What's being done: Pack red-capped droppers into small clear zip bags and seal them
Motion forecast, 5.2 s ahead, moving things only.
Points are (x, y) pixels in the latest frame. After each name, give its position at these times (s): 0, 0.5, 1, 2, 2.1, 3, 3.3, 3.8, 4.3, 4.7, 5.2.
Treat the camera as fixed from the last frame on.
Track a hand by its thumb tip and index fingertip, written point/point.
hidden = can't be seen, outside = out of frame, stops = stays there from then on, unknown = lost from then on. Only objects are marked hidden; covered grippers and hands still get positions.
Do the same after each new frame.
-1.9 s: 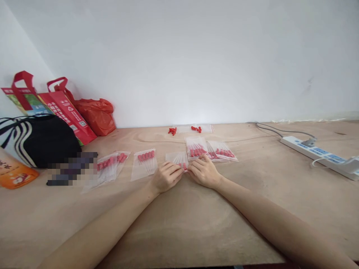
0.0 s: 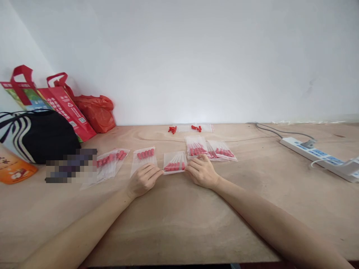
clear zip bag of red-capped droppers: (175, 162) (175, 159) (180, 148) stops
clear zip bag of red-capped droppers: (144, 160) (144, 160) (144, 160) (144, 164) (143, 165) (192, 150) (184, 159) (183, 160) (185, 158) (182, 160) (182, 160)
left hand: (159, 173)/(164, 175) (174, 169)/(179, 163) (176, 158)/(176, 150) (144, 148)/(137, 150) (142, 150)/(138, 152) (184, 155)/(192, 156) (184, 169)/(187, 171) (177, 171)/(181, 171) (181, 169)/(184, 168) (189, 172)/(191, 172) (188, 172)/(191, 172)
right hand: (187, 169)/(188, 172) (187, 171)/(189, 172) (206, 177)/(206, 178) (205, 176)/(204, 177) (205, 176)/(204, 177) (205, 173)/(205, 174) (199, 169)/(197, 167) (199, 169)/(198, 172) (199, 168)/(200, 172) (197, 169)/(198, 174) (196, 170)/(192, 172)

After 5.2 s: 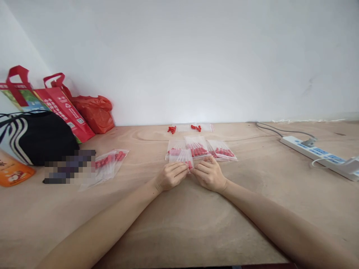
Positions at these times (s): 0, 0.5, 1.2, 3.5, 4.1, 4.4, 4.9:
clear zip bag of red-capped droppers: (181, 160) (182, 160) (182, 161) (156, 148) stops
clear zip bag of red-capped droppers: (100, 170) (100, 170) (100, 170) (101, 166) (188, 157) (188, 159) (184, 160)
left hand: (188, 173)/(190, 172) (183, 171)/(187, 170) (165, 171)/(171, 171) (114, 152)/(105, 144) (181, 160)/(195, 155) (178, 170)/(191, 155) (180, 169)/(182, 169)
right hand: (195, 170)/(191, 172) (196, 169)/(194, 172) (197, 170)/(195, 173) (193, 174)/(190, 174) (199, 165)/(198, 165) (198, 169)/(196, 160) (191, 172)/(195, 166)

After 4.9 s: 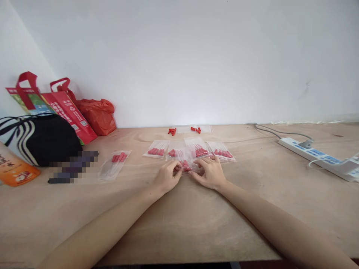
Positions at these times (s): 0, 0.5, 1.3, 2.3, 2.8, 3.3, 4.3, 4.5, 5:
clear zip bag of red-capped droppers: (184, 161) (183, 166) (182, 169) (181, 171) (179, 172) (178, 171) (183, 163) stops
left hand: (180, 170)/(182, 170) (176, 180)/(181, 175) (181, 181)/(185, 174) (181, 181)/(185, 177) (184, 188)/(185, 171) (170, 183)/(174, 184) (175, 172)/(177, 173) (174, 174)/(176, 175) (173, 175)/(173, 177)
right hand: (191, 173)/(195, 166) (191, 178)/(188, 171) (190, 181)/(190, 175) (190, 177)/(192, 177) (196, 184)/(190, 176) (194, 181)/(193, 180) (198, 172)/(197, 173) (198, 172)/(196, 173) (195, 171)/(194, 172)

